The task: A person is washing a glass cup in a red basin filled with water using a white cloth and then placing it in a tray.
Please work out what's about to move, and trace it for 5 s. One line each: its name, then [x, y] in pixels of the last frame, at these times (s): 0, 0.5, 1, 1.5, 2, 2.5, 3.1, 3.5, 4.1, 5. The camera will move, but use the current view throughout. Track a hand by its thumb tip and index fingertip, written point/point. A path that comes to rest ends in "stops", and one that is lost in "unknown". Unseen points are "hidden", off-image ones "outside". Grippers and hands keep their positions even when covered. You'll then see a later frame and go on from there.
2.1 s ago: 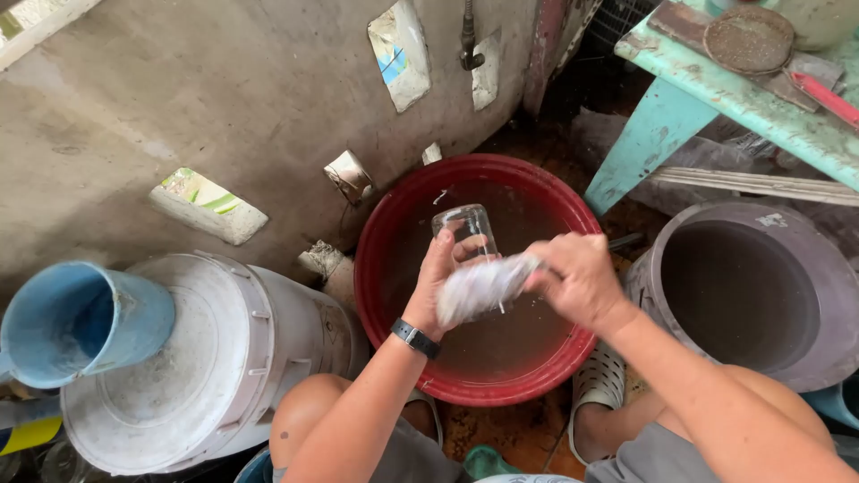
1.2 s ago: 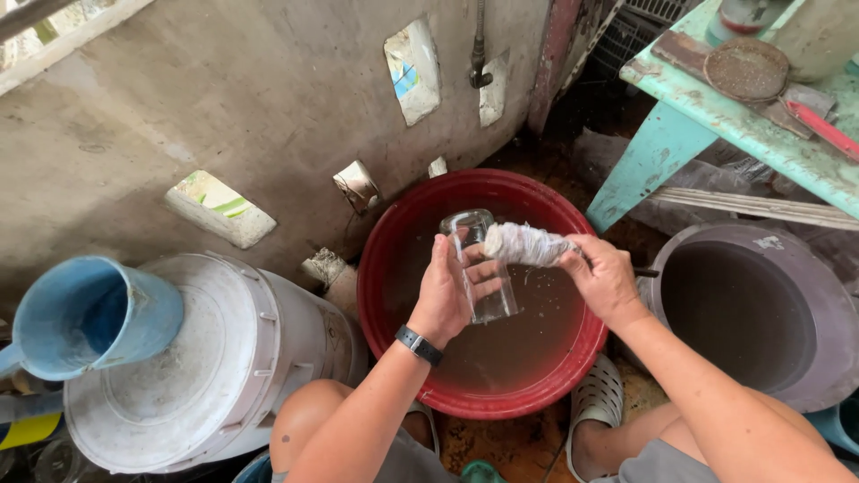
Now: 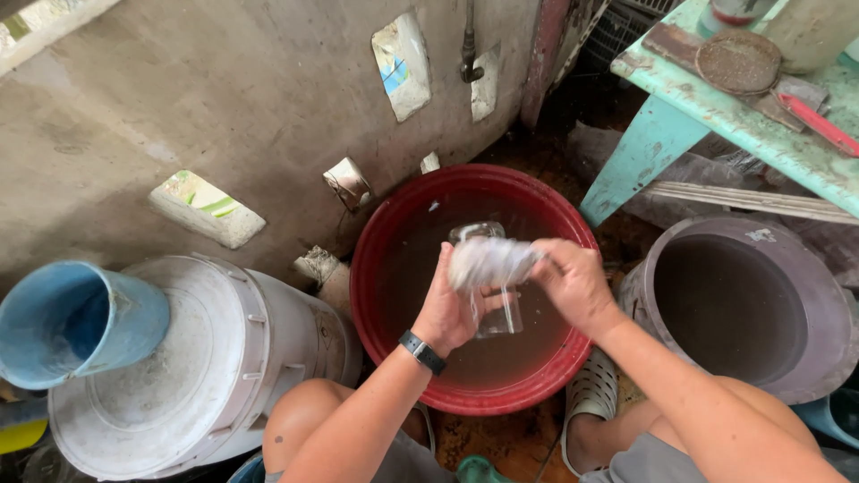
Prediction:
clear glass cup: [487, 282] [471, 264] [469, 270] [491, 280] [468, 265] [457, 253] [479, 274] [480, 278] [467, 275] [482, 283]
white cloth-wrapped scrubbing stick: [514, 262] [494, 315] [529, 250] [527, 234] [486, 314] [507, 283] [510, 279] [498, 283] [521, 256] [533, 239]
left hand: [443, 242]/[487, 238] [437, 239]/[457, 231] [437, 236]/[460, 230] [455, 246]/[472, 237] [443, 242]/[466, 238] [428, 235]/[449, 222] [440, 242]/[465, 231] [448, 245]/[470, 238] [434, 237]/[460, 230] [451, 243]/[480, 236]
right hand: [520, 268]/[517, 253] [510, 325]/[507, 288] [544, 255]/[540, 242] [542, 239]/[537, 233] [500, 322]/[498, 289] [520, 293]/[518, 266] [513, 289]/[512, 269] [507, 300]/[505, 272] [536, 267]/[536, 250] [551, 244]/[543, 240]

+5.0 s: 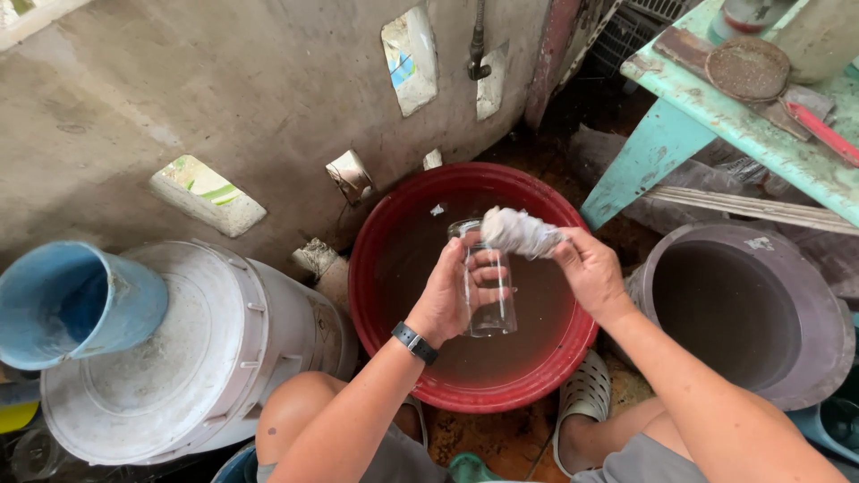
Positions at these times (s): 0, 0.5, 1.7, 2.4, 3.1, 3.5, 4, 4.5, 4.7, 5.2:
clear glass cup: [485, 279] [484, 284] [469, 253] [483, 279] [474, 273] [471, 273] [464, 272] [463, 278] [464, 276] [436, 290]
white cloth-wrapped scrubbing stick: [537, 237] [500, 282] [511, 291] [528, 241] [520, 277] [523, 287] [681, 242] [654, 296] stops
left hand: [456, 238]/[484, 232] [456, 240]/[485, 236] [439, 228]/[468, 228] [457, 237]/[475, 237] [438, 225]/[470, 224] [441, 228]/[469, 224] [428, 226]/[450, 224] [433, 235]/[451, 235] [436, 236]/[446, 237] [448, 268]/[412, 267]
right hand: [555, 243]/[546, 238] [517, 289]/[515, 265] [526, 302]/[517, 281] [542, 254]/[537, 245] [530, 282]/[525, 267] [536, 292]/[530, 271] [691, 273]/[702, 264] [656, 326]/[676, 314] [665, 336]/[696, 302] [554, 304]/[551, 275]

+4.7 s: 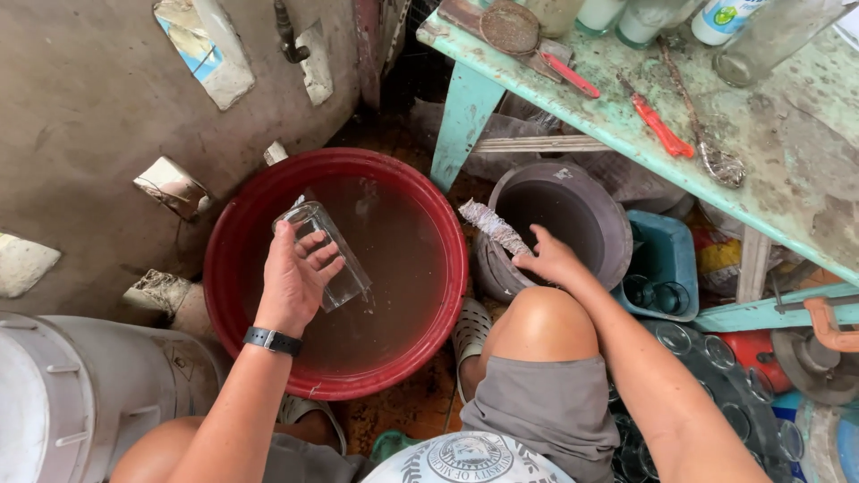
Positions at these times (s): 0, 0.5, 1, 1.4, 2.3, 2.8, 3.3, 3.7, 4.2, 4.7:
clear glass cup: [325, 255] [310, 281] [314, 312] [317, 320] [296, 236] [288, 211] [326, 212] [474, 190] [570, 226] [549, 234]
left hand: [281, 220]/[296, 221] [315, 255]/[278, 265] [296, 301]/[292, 328] [303, 305]/[294, 334] [284, 234]/[226, 219] [311, 237]/[245, 177] [339, 251]/[266, 176] [315, 234]/[251, 174] [330, 240]/[283, 184] [343, 242]/[310, 188]
right hand: [515, 262]/[532, 228] [407, 255]/[400, 229] [420, 306]/[423, 290] [423, 308]/[424, 294] [345, 261]/[340, 257] [306, 186]/[301, 173] [320, 221]/[337, 168] [507, 170]/[512, 167] [600, 214]/[613, 219] [579, 229]/[566, 242]

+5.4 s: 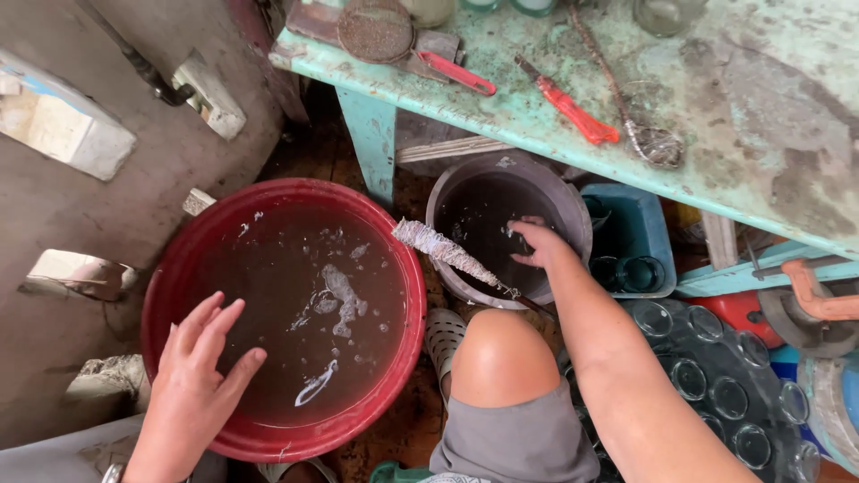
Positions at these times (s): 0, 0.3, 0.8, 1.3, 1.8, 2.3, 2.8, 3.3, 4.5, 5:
clear glass cup: [507, 233] [504, 245] [543, 254] [570, 256] [574, 258] [593, 287] [821, 461] outside hidden hidden
left hand: [258, 355]/[241, 305] [269, 404]/[253, 356] [248, 397]/[230, 360] [238, 395]/[222, 360] [246, 392]/[228, 358] [256, 399]/[243, 361] [275, 390]/[263, 351] [284, 388]/[274, 349] unknown
right hand: [507, 222]/[519, 220] [511, 240]/[518, 223] [548, 255]/[566, 225] [580, 258]/[600, 226] [572, 272]/[595, 231] [598, 303]/[607, 265] outside/[845, 432] outside outside/[674, 463] outside/[696, 472]

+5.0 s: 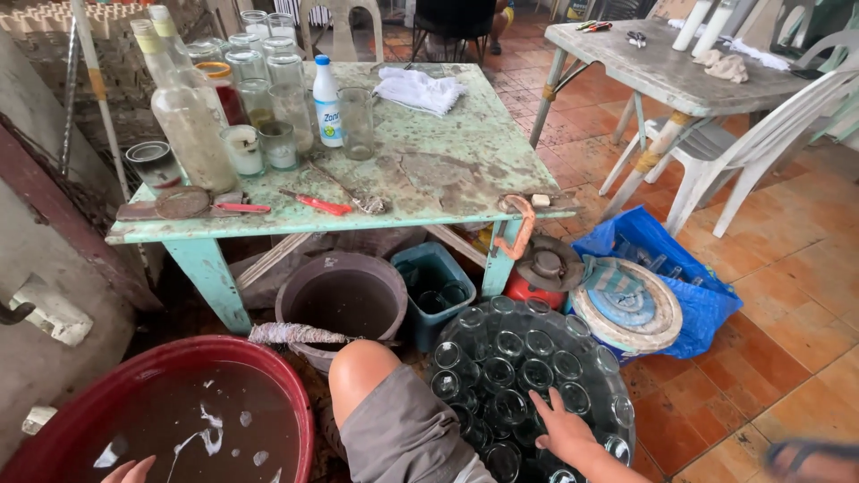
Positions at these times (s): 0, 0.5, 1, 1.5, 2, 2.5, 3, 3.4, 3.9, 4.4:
right hand: [543, 442]/[531, 392] [500, 346]/[499, 338] [232, 333]/[228, 329] [239, 354]/[233, 350] [262, 350]/[264, 345] [267, 364]/[261, 354] [274, 363]/[279, 360] [274, 362]/[279, 360] [293, 349]/[290, 342] [289, 375]/[284, 369]

